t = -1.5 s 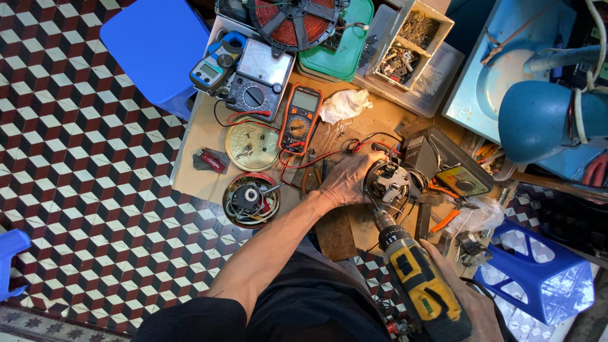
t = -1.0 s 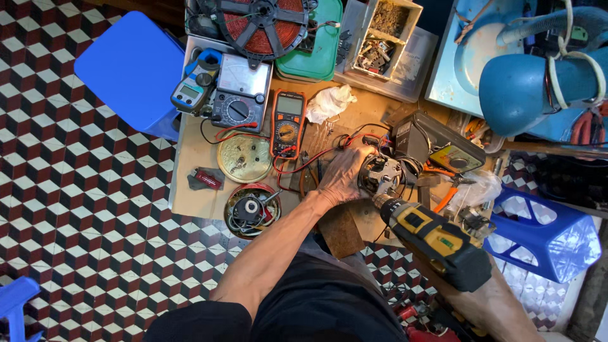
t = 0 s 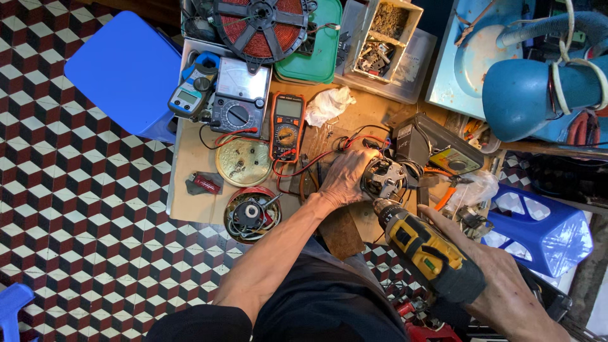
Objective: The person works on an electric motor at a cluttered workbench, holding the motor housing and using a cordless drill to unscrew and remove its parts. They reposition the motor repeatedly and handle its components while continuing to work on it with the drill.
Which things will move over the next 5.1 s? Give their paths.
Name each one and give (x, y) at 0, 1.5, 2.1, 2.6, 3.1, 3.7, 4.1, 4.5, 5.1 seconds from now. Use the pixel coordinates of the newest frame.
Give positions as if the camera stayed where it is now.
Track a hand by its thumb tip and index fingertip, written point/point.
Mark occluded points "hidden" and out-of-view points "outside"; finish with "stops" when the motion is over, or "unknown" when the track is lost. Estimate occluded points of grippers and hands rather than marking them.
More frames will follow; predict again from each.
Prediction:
yellow and black cordless drill: (429, 252) (461, 221) (462, 218) (458, 219) (455, 219) (490, 309) (449, 298) (449, 284) (444, 279)
electric motor with metal bracket: (384, 179) (380, 179) (380, 179) (380, 179) (379, 179) (382, 189) stops
left hand: (365, 188)/(377, 154) (391, 205)/(374, 151) (390, 207)/(374, 152) (390, 208)/(375, 152) (390, 206)/(371, 152) (385, 215)/(373, 162) (381, 217)/(377, 168) stops
right hand: (428, 278)/(432, 213) (427, 236)/(431, 221) (429, 233)/(432, 222) (426, 234)/(431, 218) (424, 235)/(428, 212) (446, 309)/(457, 296) (423, 307)/(424, 295) (423, 293)/(422, 282) (419, 290)/(416, 282)

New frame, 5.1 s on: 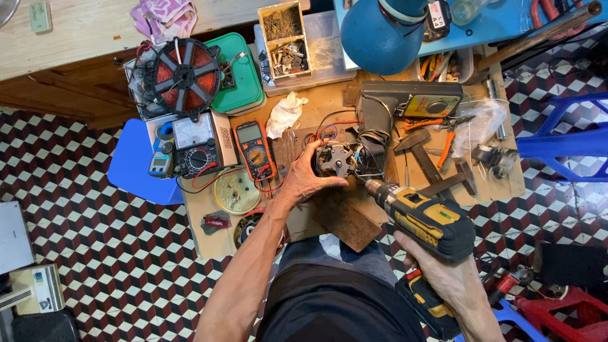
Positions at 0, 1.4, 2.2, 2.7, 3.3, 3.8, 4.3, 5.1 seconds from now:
yellow and black cordless drill: (426, 219) (422, 162) (417, 167) (419, 168) (426, 167) (419, 168) (418, 160) (431, 176)
right hand: (399, 240)/(401, 234) (397, 190)/(410, 177) (392, 194)/(397, 175) (392, 196)/(395, 170) (400, 194)/(404, 179) (428, 204)/(394, 181) (398, 194)/(402, 164) (411, 204)/(412, 188)

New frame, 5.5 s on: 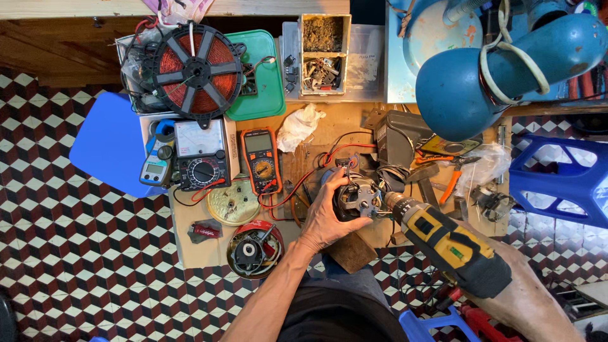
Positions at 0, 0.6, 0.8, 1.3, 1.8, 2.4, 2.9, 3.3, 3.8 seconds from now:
yellow and black cordless drill: (451, 246) (452, 235) (449, 228) (447, 228) (486, 283) (436, 268) (434, 269) (436, 268) (425, 267)
left hand: (367, 222)/(346, 180) (366, 220)/(346, 177) (367, 224)/(348, 180) (368, 221)/(350, 176) (359, 223)/(345, 170) (351, 217)/(346, 169) (352, 217)/(346, 170) (351, 218)/(346, 169) (347, 215)/(347, 172)
right hand: (460, 275)/(455, 235) (462, 256)/(443, 194) (464, 248)/(452, 194) (485, 236)/(440, 187) (465, 301)/(450, 264) (416, 294)/(419, 270) stops

